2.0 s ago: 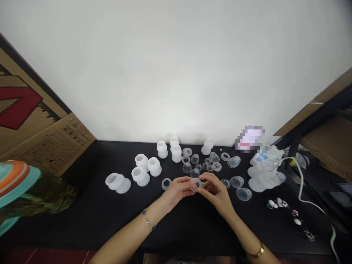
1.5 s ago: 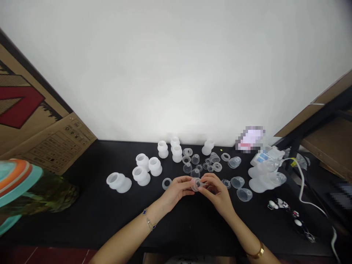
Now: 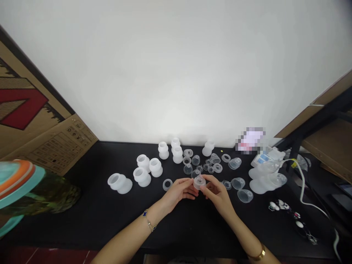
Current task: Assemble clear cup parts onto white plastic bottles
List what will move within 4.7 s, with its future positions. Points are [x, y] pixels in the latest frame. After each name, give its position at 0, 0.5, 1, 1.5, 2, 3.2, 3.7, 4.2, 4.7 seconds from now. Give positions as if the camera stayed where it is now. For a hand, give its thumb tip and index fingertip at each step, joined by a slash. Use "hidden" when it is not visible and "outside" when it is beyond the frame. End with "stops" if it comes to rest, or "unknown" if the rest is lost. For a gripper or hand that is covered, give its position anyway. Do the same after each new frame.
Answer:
clear collar with nipple: [200, 183] [199, 186] [199, 191] [198, 190] [198, 192] [203, 185] [204, 186] [204, 184] [201, 188]
white plastic bottle: [177, 155] [177, 155] [177, 155] [177, 155] [177, 155] [177, 155] [177, 155] [175, 164] [184, 177]
left hand: [194, 179]/[197, 186] [196, 183]/[198, 187] [197, 186]/[198, 190] [196, 184]/[197, 189] [198, 187]/[198, 190] [183, 168]/[181, 155] [181, 164]/[178, 153] [178, 165]/[177, 166] [183, 169]/[177, 162]
right hand: [200, 186]/[199, 177] [201, 186]/[198, 181] [200, 190]/[201, 191] [201, 186]/[196, 183] [200, 188]/[196, 184] [205, 179]/[200, 178] [206, 179]/[201, 178] [207, 177]/[201, 177] [205, 179]/[198, 180]

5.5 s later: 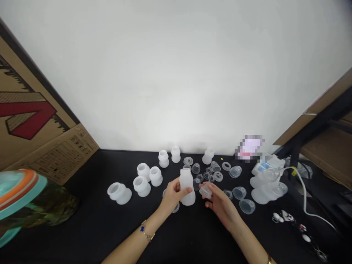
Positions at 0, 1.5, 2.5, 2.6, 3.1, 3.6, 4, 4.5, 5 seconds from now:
clear collar with nipple: [206, 191] [212, 190] [212, 187] [212, 187] [211, 187] [210, 185] [209, 186] [208, 187] [207, 188]
white plastic bottle: [187, 187] [192, 195] [191, 196] [191, 196] [192, 193] [193, 194] stops
left hand: [193, 187]/[190, 182] [196, 189]/[197, 194] [197, 192]/[195, 195] [197, 192]/[195, 195] [200, 198]/[197, 189] [201, 200]/[198, 191] [201, 201]/[198, 191] stops
right hand: [209, 185]/[204, 184] [213, 181]/[210, 181] [215, 180]/[213, 181] [216, 180]/[214, 181] [216, 180]/[214, 179] [216, 181]/[213, 179] [215, 181]/[213, 179] stops

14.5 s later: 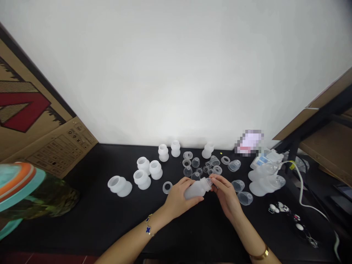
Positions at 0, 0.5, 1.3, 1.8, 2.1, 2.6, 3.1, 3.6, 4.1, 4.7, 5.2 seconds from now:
left hand: [203, 198]/[199, 185] [203, 198]/[199, 185] [204, 199]/[199, 186] [203, 200]/[198, 184] [202, 200]/[198, 183] [202, 200]/[198, 182] [203, 201]/[199, 183] [205, 199]/[201, 190] stops

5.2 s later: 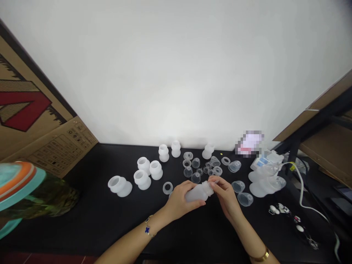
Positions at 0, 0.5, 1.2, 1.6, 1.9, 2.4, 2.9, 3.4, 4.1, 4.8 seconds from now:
clear collar with nipple: [208, 188] [208, 189] [208, 189] [210, 192] [211, 194] [211, 196] stops
white plastic bottle: [196, 195] [196, 195] [196, 195] [196, 202] [196, 205] [197, 206] stops
left hand: [206, 203]/[202, 191] [206, 203]/[202, 190] [206, 203]/[202, 192] [205, 202]/[202, 204] [203, 201]/[206, 204] [205, 204]/[205, 207] [206, 208]/[204, 210] [206, 209]/[203, 211] [207, 210]/[199, 211] [207, 210]/[198, 210]
right hand: [210, 182]/[210, 182] [210, 182]/[211, 185] [210, 182]/[213, 186] [210, 183]/[211, 188] [210, 186]/[213, 192] [210, 185]/[215, 198] [211, 186]/[220, 199] stops

